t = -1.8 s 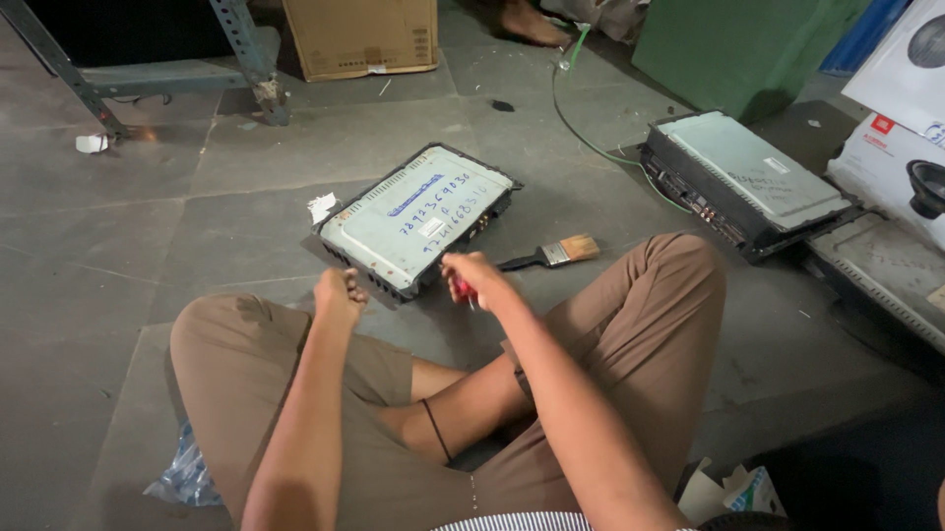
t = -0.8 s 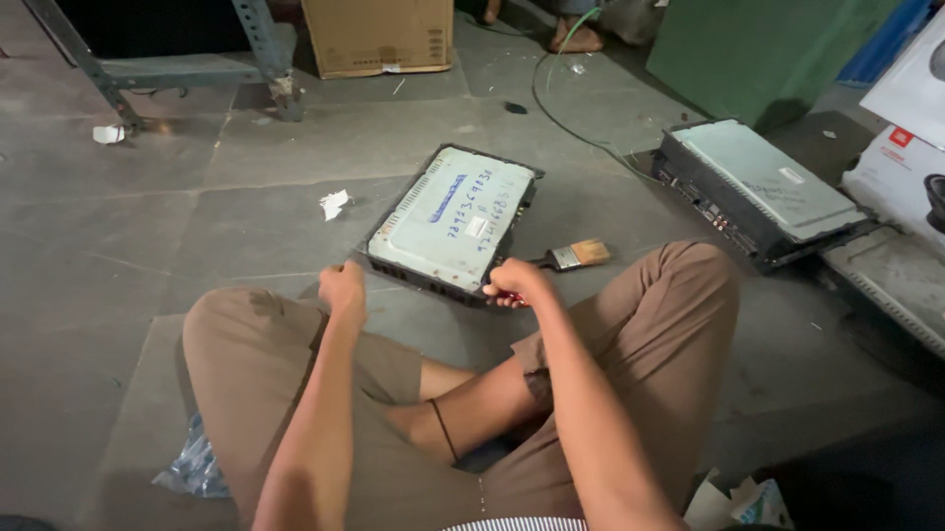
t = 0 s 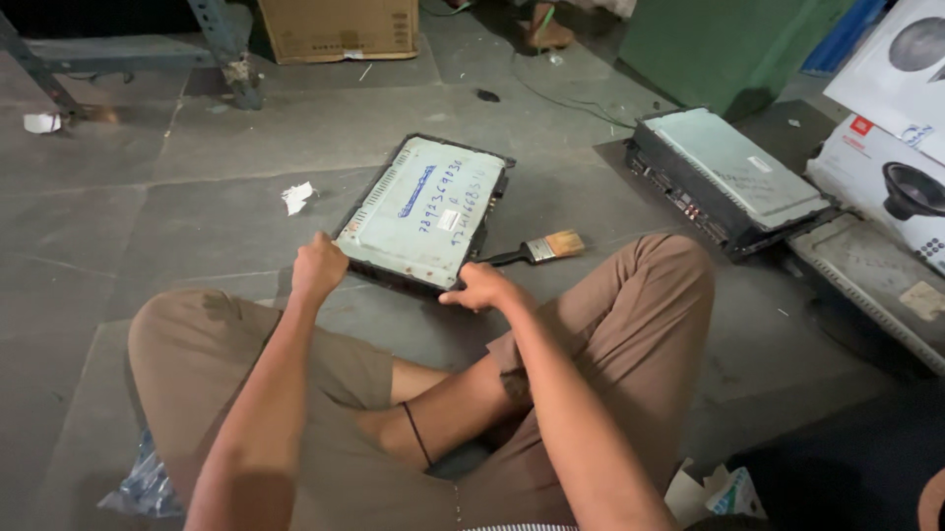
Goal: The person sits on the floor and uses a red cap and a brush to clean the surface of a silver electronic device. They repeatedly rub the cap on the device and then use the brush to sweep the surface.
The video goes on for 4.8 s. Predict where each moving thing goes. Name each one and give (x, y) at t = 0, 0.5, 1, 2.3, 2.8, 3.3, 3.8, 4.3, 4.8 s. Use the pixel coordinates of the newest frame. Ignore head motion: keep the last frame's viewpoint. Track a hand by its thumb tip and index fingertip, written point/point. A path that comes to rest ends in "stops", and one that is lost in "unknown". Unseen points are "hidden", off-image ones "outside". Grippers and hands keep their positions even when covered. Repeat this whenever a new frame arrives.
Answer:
black amplifier chassis: (427, 215) (395, 224) (391, 235) stops
silver amplifier cover with blue writing: (427, 208) (396, 218) (390, 228) stops
red screwdriver handle: hidden hidden (472, 308) (418, 253) (411, 259) (405, 265) (410, 259) (408, 262) (405, 265)
left hand: (335, 244)/(327, 243) (392, 294)/(383, 304) (383, 280)/(372, 279) (379, 279)/(366, 286) (376, 276)/(362, 284) (377, 276)/(357, 284) (373, 275)/(360, 280) (379, 275)/(362, 283) (384, 282)/(367, 285)
right hand: (446, 299)/(456, 283) (484, 250)/(500, 251) (438, 301)/(449, 307) (409, 257)/(411, 249) (405, 257)/(412, 252) (399, 261)/(409, 260) (399, 266)/(409, 258) (392, 275)/(406, 273) (386, 267)/(401, 266)

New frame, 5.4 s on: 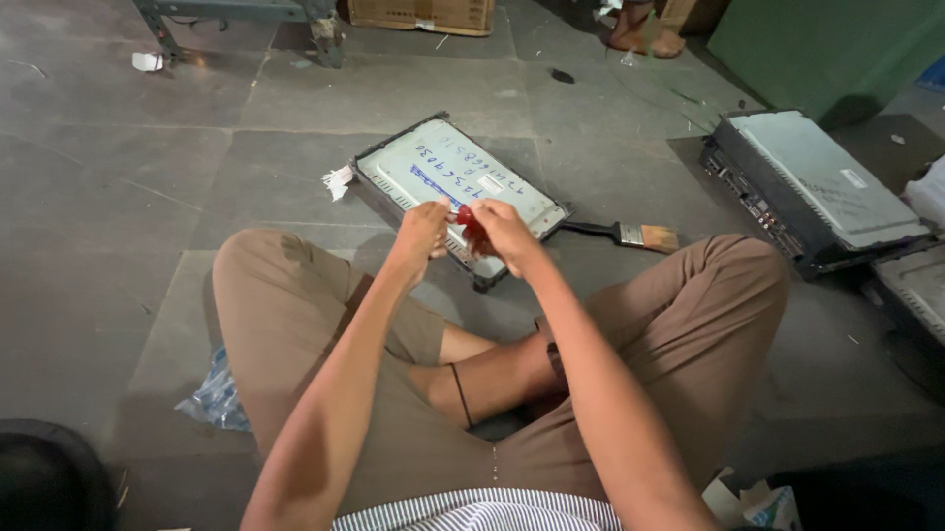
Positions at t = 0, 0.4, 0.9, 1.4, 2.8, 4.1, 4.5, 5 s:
red screwdriver handle: (470, 223) (443, 231) (418, 239) (425, 234) (485, 226) (395, 211) stops
metal screwdriver shaft: (450, 215) (425, 217) (394, 220) (406, 202) (500, 201) (478, 251) (468, 258) (471, 261)
left hand: (443, 201)/(449, 222) (428, 201)/(444, 205) (357, 180)/(364, 188) (388, 171)/(402, 184) (487, 246)/(491, 206) (392, 187)/(394, 198) stops
right hand: (475, 201)/(463, 218) (451, 210)/(442, 236) (420, 226)/(411, 234) (433, 229)/(423, 221) (491, 204)/(472, 197) (480, 242)/(479, 237) (482, 256)/(477, 249) (482, 261)/(477, 252)

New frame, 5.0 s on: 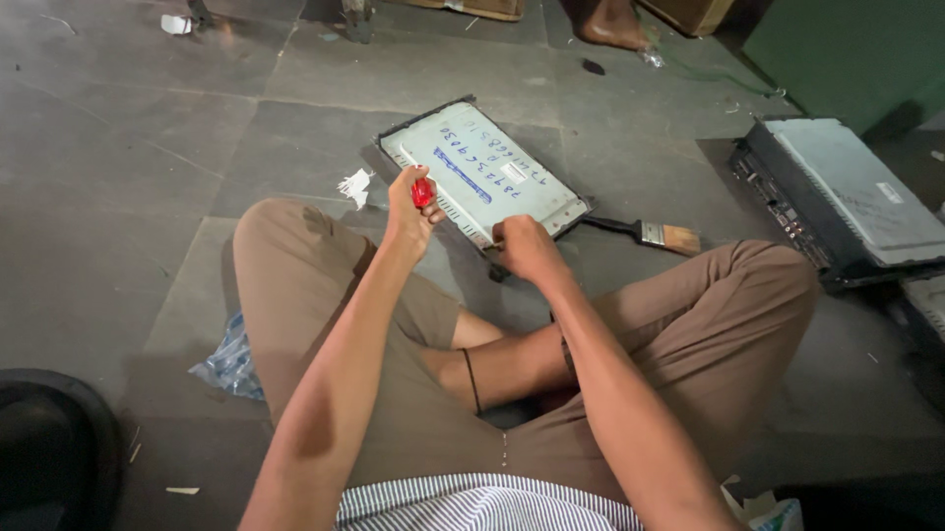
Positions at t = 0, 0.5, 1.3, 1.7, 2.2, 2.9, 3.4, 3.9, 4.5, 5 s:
red screwdriver handle: (422, 192) (420, 190) (447, 202) (456, 203) (457, 204) (455, 196) (458, 198) (448, 198) hidden hidden
metal screwdriver shaft: (492, 246) (492, 241) (500, 185) (491, 167) (472, 159) (473, 161) (473, 167) (443, 174) (431, 161) (437, 158)
left hand: (422, 169)/(421, 180) (420, 169)/(420, 180) (460, 203)/(454, 219) (469, 204)/(457, 204) (467, 209)/(453, 200) (465, 201)/(453, 194) (468, 203)/(453, 196) (464, 197)/(456, 201) (467, 198)/(460, 202) (466, 194)/(457, 188)
right hand: (503, 247)/(498, 238) (507, 236)/(497, 232) (498, 193)/(496, 189) (489, 167)/(500, 142) (474, 157)/(471, 136) (480, 166)/(475, 159) (469, 162)/(472, 170) (441, 153)/(442, 171) (437, 168)/(437, 179) (435, 162)/(443, 174)

